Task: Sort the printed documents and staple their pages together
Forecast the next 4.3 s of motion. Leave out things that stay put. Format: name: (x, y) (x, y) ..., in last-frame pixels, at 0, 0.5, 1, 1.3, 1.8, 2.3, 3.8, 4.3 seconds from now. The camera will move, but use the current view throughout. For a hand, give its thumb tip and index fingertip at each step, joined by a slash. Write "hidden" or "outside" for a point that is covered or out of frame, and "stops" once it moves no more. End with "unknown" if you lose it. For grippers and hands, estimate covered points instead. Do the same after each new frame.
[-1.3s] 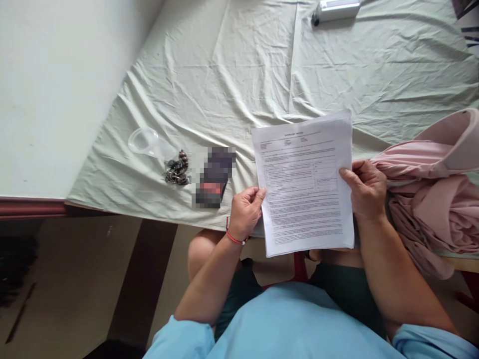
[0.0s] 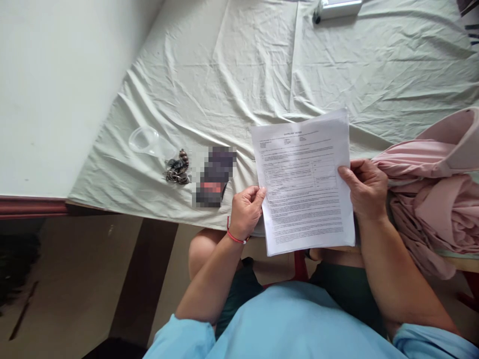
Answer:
right hand: (338, 167)/(342, 170) (338, 168)/(343, 170) (340, 170)/(346, 174) (339, 169)/(346, 174) (339, 169)/(345, 173) (339, 169)/(346, 173) (333, 181)/(341, 188) (343, 206)/(349, 207)

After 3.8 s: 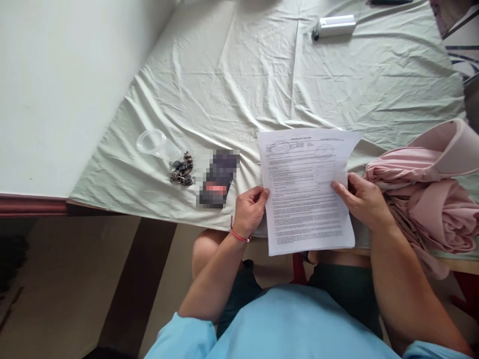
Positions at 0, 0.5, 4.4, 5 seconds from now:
right hand: (332, 184)/(340, 192) (342, 208)/(347, 209) unknown

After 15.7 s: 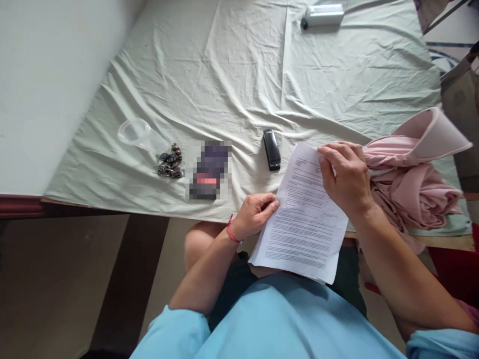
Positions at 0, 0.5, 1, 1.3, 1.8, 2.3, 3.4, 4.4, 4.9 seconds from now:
stack of printed white pages: (305, 214) (308, 217) (301, 223) (296, 222) (297, 222) (297, 222) (307, 218) stops
left hand: (281, 203)/(274, 214) (280, 203)/(272, 215) (274, 186)/(276, 194) (271, 183)/(276, 194) (271, 183)/(276, 196) (273, 182)/(273, 198) (270, 181)/(270, 189) stops
right hand: (321, 157)/(313, 152) (306, 156)/(302, 158) (294, 168)/(291, 175) (285, 170)/(278, 172) (282, 172)/(273, 173) (285, 170)/(282, 177) (287, 161)/(289, 170) (285, 166)/(270, 157) (287, 168)/(271, 158)

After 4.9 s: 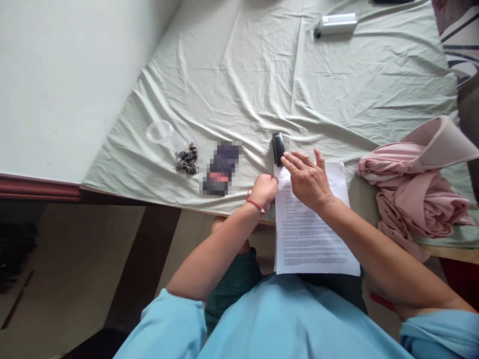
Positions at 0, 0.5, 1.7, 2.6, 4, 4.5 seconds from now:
stack of printed white pages: (313, 216) (306, 222) (308, 208) (312, 212) (313, 209) (313, 207)
left hand: (279, 180)/(277, 186) (268, 190)/(272, 198) (270, 193)/(272, 202) (274, 232)/(283, 237) (273, 257)/(265, 276) (268, 256)/(263, 270)

